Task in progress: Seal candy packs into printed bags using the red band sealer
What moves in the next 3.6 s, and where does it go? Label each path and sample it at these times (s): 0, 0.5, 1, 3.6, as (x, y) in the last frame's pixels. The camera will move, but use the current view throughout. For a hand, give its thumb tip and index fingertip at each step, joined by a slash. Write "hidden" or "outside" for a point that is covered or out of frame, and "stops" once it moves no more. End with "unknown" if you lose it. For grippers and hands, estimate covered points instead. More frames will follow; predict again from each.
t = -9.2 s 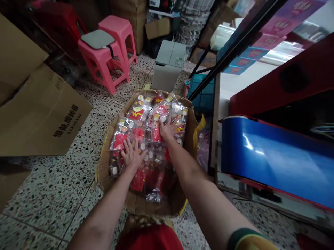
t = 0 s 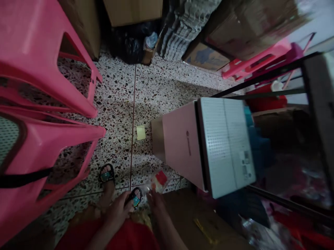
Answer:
grey and white boxy appliance: (205, 146) (205, 146) (205, 146) (196, 143)
left hand: (130, 202)/(131, 196) (121, 221)/(123, 218) (128, 249)/(125, 244) (158, 124)/(165, 117)

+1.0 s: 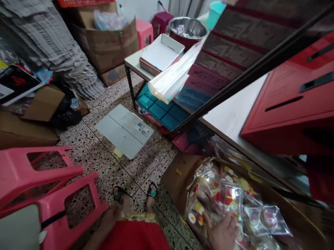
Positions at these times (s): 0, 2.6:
grey and white boxy appliance: (125, 132) (137, 134)
left hand: (120, 212)/(121, 212) (119, 141)/(119, 134)
right hand: (207, 212)/(228, 211) (136, 156)/(140, 151)

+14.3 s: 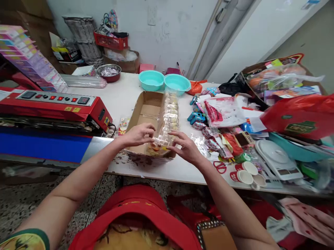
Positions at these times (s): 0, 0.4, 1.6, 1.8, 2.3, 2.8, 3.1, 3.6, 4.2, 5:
bagged red fries candy pack: (158, 149) (152, 142) (107, 129) (100, 134) (91, 148) (92, 151) (85, 151) (85, 149) (60, 145) hidden
bagged red fries candy pack: hidden hidden hidden hidden hidden (141, 144) (141, 144) (141, 144) (141, 144) (137, 150)
left hand: (155, 140)/(152, 140) (148, 133)/(145, 135) (97, 107)/(94, 111) (94, 113)/(91, 117) (89, 131)/(88, 131) (83, 128)/(84, 133) (87, 129)/(88, 132) (86, 129)/(87, 131) (58, 129)/(48, 128) (106, 137)/(120, 134)
right hand: (168, 147)/(173, 149) (161, 140)/(161, 134) (103, 126)/(111, 121) (100, 126)/(117, 111) (98, 131)/(104, 134) (99, 129)/(106, 131) (92, 130)/(102, 129) (94, 126)/(104, 126) (137, 134)/(136, 125) (121, 121)/(122, 128)

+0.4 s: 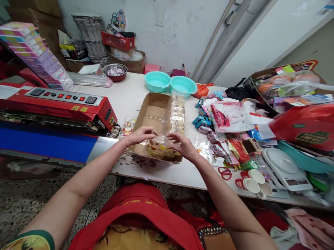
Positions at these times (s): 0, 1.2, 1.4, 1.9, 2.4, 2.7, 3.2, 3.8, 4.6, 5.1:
bagged red fries candy pack: (160, 147) (115, 131) (108, 135) (98, 150) (97, 152) (91, 151) (90, 150) (66, 143) hidden hidden
bagged red fries candy pack: hidden hidden hidden hidden (145, 146) (145, 146) (145, 146) (145, 146) (143, 153) (121, 145)
left hand: (156, 137)/(153, 138) (106, 108)/(103, 112) (103, 114)/(99, 118) (97, 131)/(95, 131) (89, 128)/(90, 132) (94, 129)/(94, 132) (92, 129)/(93, 131) (64, 128)/(54, 126) (115, 140)/(128, 137) (104, 142)/(106, 139)
right hand: (168, 144)/(169, 139) (111, 128)/(119, 122) (109, 128)/(125, 113) (105, 132)/(111, 136) (105, 130)/(112, 131) (99, 130)/(108, 130) (100, 126)/(109, 127) (142, 136)/(142, 127) (132, 124)/(131, 131) (111, 131)/(129, 121)

